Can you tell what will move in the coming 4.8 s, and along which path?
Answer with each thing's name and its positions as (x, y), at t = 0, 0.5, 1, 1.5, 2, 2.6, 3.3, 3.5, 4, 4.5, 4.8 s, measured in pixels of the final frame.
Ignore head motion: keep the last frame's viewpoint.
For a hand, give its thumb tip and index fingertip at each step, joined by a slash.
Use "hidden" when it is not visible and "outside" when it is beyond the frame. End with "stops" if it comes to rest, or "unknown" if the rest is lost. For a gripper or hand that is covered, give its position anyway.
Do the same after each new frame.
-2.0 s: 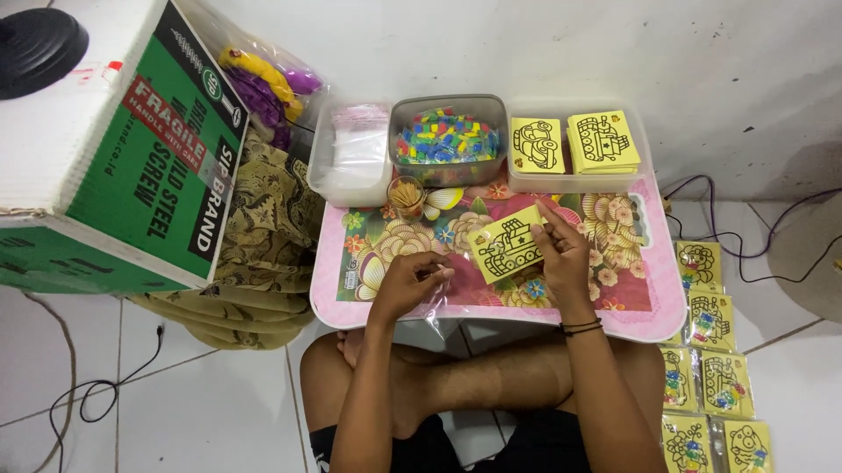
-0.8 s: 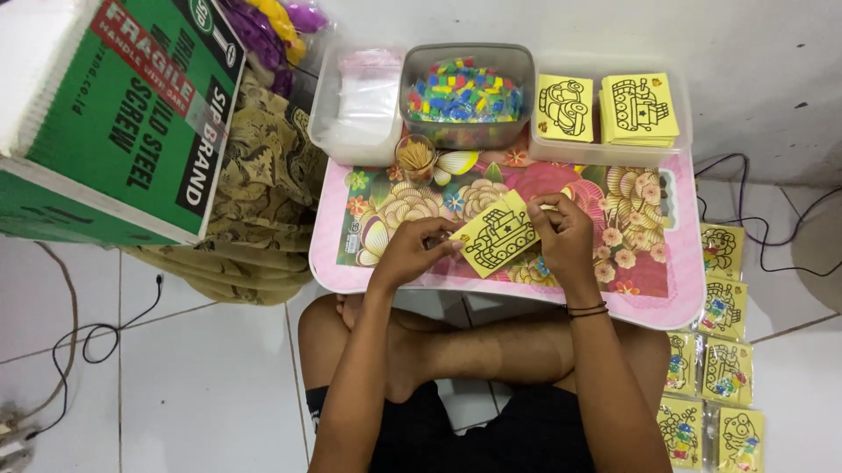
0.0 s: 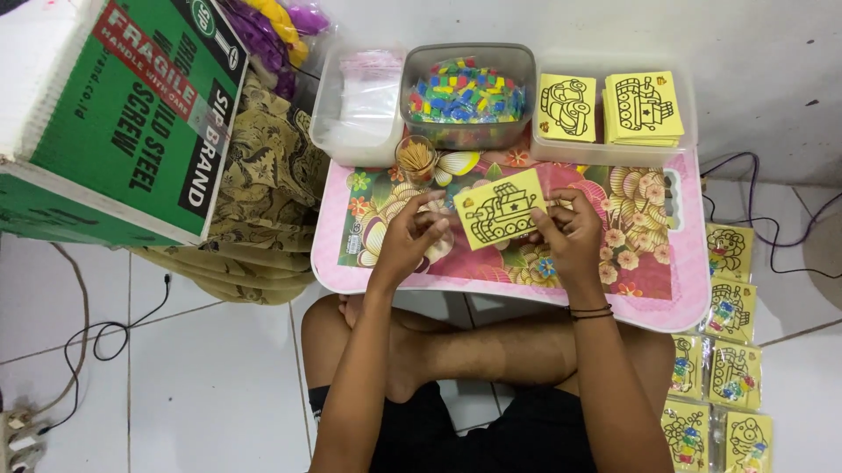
yellow card with tank drawing: (501, 209) (497, 202) (486, 202) (467, 205) (465, 209) (469, 211) stops
clear plastic bag: (458, 221) (473, 210) (480, 202) (480, 204) (482, 208) (487, 208) (474, 216) (475, 217) (476, 217) (480, 215) (487, 213)
thin wooden stick: hidden hidden hidden hidden hidden hidden hidden hidden hidden (428, 156) (495, 148)
left hand: (445, 224)/(443, 193) (455, 234)/(455, 217) (456, 234)/(453, 222) (456, 233)/(451, 224) (436, 213)/(447, 217) (452, 229)/(448, 212) stops
right hand: (535, 210)/(544, 197) (531, 203)/(537, 198) (521, 213)/(529, 208) (513, 224)/(513, 210) (518, 227)/(533, 221) (537, 212)/(569, 176) (440, 168)/(440, 164) (442, 167)/(440, 166) (437, 170)/(433, 165) (434, 157)/(435, 152) (509, 135)/(511, 125)

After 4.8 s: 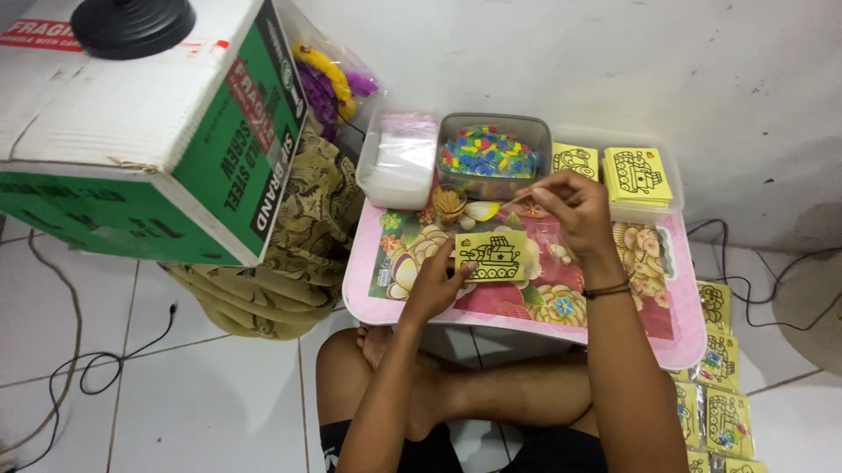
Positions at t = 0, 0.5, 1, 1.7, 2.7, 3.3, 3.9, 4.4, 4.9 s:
thin wooden stick: (518, 200) (565, 246) (559, 253) (545, 273) (543, 276) (541, 274) (542, 273) (543, 271) (535, 272)
left hand: (475, 267)/(472, 253) (472, 266)/(467, 252) (470, 264)/(464, 250) (477, 272)/(474, 254) (473, 275)/(471, 258) (474, 273)/(471, 255) (477, 274)/(473, 257) (482, 274)/(477, 259) (495, 282)/(480, 256)
right hand: (531, 190)/(533, 182) (573, 237)/(579, 232) (560, 255)/(567, 248) (534, 276)/(542, 265) (531, 280)/(541, 273) (538, 277)/(541, 264) (534, 281)/(539, 266) (536, 279)/(547, 256) (529, 284)/(538, 257)

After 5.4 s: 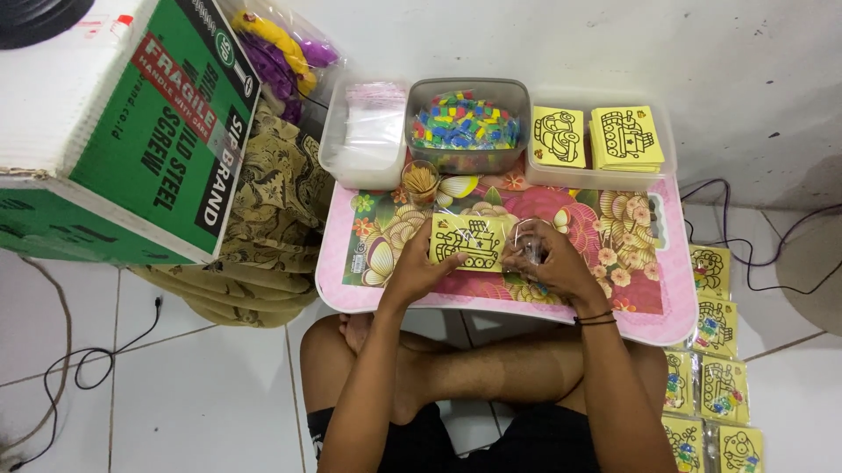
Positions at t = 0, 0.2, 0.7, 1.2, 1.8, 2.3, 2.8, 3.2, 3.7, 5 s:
yellow card with tank drawing: (467, 243) (465, 240) (463, 236) (461, 236) (462, 234) (462, 233) (463, 234) (467, 236) (467, 236) (453, 227)
clear plastic bag: (483, 243) (482, 240) (482, 236) (480, 235) (479, 233) (480, 232) (480, 233) (483, 235) (483, 234) (471, 224)
left hand: (469, 259)/(453, 238) (466, 255)/(452, 232) (460, 251)/(448, 228) (458, 249)/(444, 228) (461, 249)/(446, 229) (461, 249)/(445, 229) (464, 249)/(447, 232) (469, 254)/(451, 234) (470, 252)/(453, 235) (454, 242)/(439, 220)
right hand: (507, 262)/(515, 232) (508, 258)/(518, 230) (514, 250)/(524, 231) (520, 250)/(522, 234) (525, 249)/(524, 232) (526, 250)/(525, 232) (534, 249)/(525, 232) (548, 244)/(535, 221) (516, 269)/(524, 223) (569, 213)/(591, 191)

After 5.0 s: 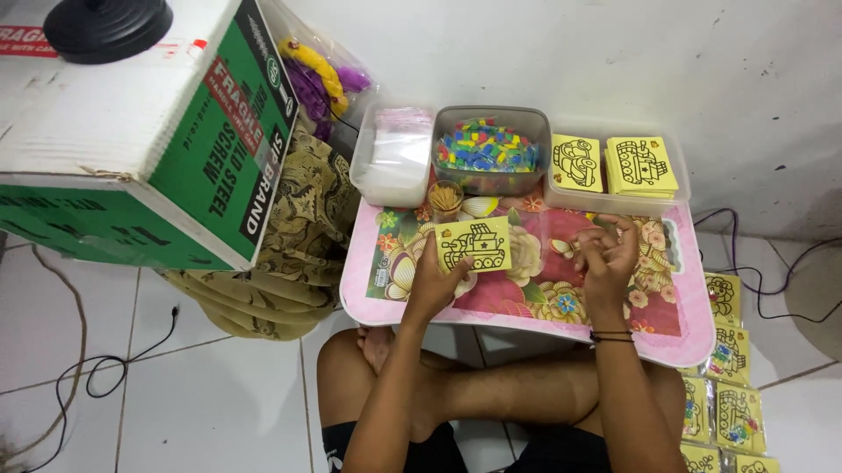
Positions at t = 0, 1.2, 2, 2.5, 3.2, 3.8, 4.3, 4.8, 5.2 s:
yellow card with tank drawing: (472, 246) (478, 249) (471, 246) (472, 249) (480, 256) (480, 259) (482, 268) (485, 269) (490, 274)
clear plastic bag: (489, 243) (492, 249) (488, 245) (490, 247) (495, 255) (495, 259) (492, 268) (496, 271) (500, 274)
small packet of multicolored pieces: hidden (492, 147) (570, 245) (542, 249) (518, 251) (494, 253) (481, 262) (480, 266) (483, 271)
left hand: (473, 260)/(458, 238) (474, 262)/(465, 244) (468, 262)/(454, 243) (471, 262)/(456, 242) (475, 272)/(462, 246) (474, 277)/(465, 249) (475, 272)/(469, 255) (475, 273)/(468, 260) (473, 273)/(469, 269)
right hand: (585, 236)/(606, 216) (498, 159)/(497, 159) (582, 250)/(596, 225) (551, 251)/(557, 234) (530, 247)/(538, 241) (504, 254)/(519, 217) (495, 270)/(503, 265) (498, 278)/(507, 270) (501, 274)/(510, 269)

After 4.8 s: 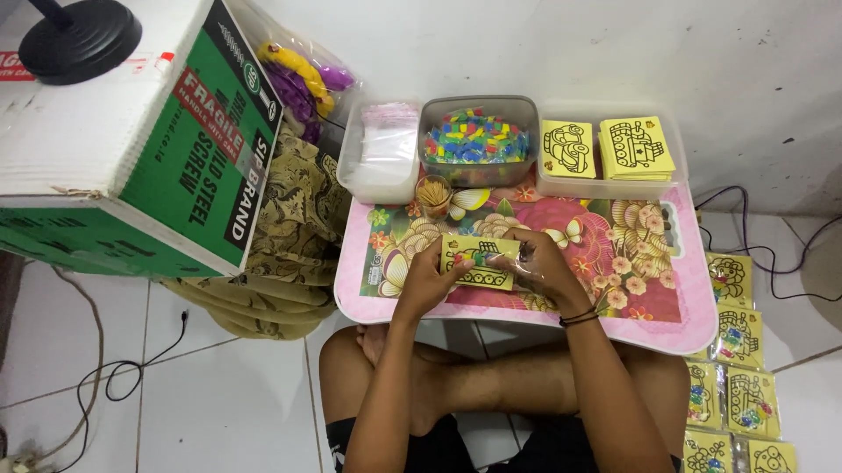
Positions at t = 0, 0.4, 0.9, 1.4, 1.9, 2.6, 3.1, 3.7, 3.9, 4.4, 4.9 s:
yellow card with tank drawing: (479, 261) (484, 266) (476, 248) (473, 244) (484, 260) (481, 267) (479, 270) (484, 271) (483, 269) (482, 263) (489, 259)
clear plastic bag: (489, 263) (494, 266) (489, 242) (485, 236) (486, 246) (485, 253) stops
small packet of multicolored pieces: (474, 259) (477, 263) (473, 246) (479, 254) (494, 272) (489, 279) (486, 284) (492, 284) (490, 282) (490, 275) (499, 271)
left hand: (469, 266)/(462, 253) (467, 266)/(464, 262) (458, 259)/(449, 245) (465, 262)/(450, 249) (465, 264)/(450, 223) (463, 271)/(463, 230) (461, 271)/(461, 231) (460, 272)/(463, 240) (461, 272)/(463, 238) (460, 267)/(459, 236) (462, 258)/(450, 222)
right hand: (491, 270)/(500, 261) (494, 266)/(504, 260) (571, 217)/(524, 224) (515, 241)/(534, 205) (519, 236)/(533, 199) (508, 249)/(512, 206) (512, 235)/(520, 194) (524, 226)/(532, 197) (523, 225)/(530, 197) (501, 245)/(503, 231) (509, 234)/(517, 252)

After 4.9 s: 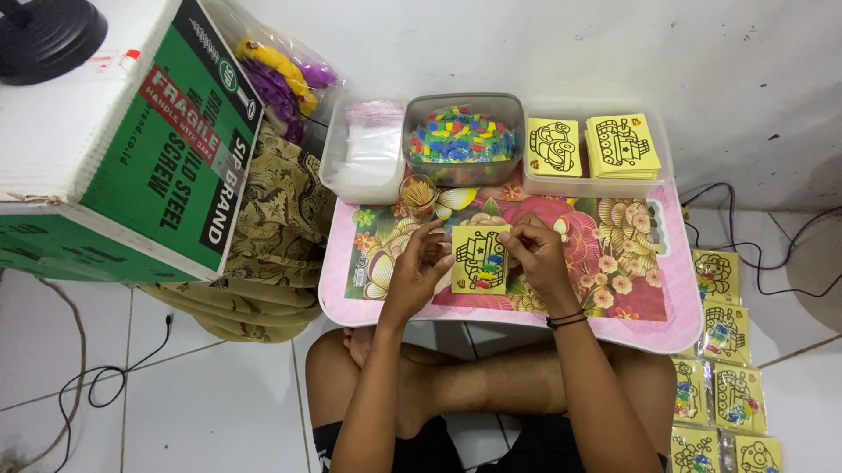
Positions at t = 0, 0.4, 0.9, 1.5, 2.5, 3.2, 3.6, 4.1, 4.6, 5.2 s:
yellow card with tank drawing: (480, 259) (475, 258) (490, 243) (576, 265) (803, 437) (704, 450) (709, 450) (704, 442) (700, 438) (698, 439)
clear plastic bag: (480, 258) (474, 256) (486, 242) (574, 264) (800, 434) (701, 447) (705, 447) (701, 440) (697, 436) (695, 436)
small packet of multicolored pieces: (491, 271) (487, 268) (501, 255) (585, 281) (811, 456) hidden hidden hidden hidden hidden
left hand: (454, 258)/(441, 221) (447, 260)/(435, 220) (451, 260)/(444, 226) (448, 260)/(453, 248) (457, 263)/(458, 256) stops
right hand: (501, 233)/(509, 251) (495, 247)/(505, 203) (504, 231)/(505, 219) (593, 285)/(605, 248) (835, 461)/outside (731, 463)/(741, 448) (729, 458)/(742, 447) (689, 441)/(701, 426) (685, 436)/(701, 428) (683, 443)/(689, 439)

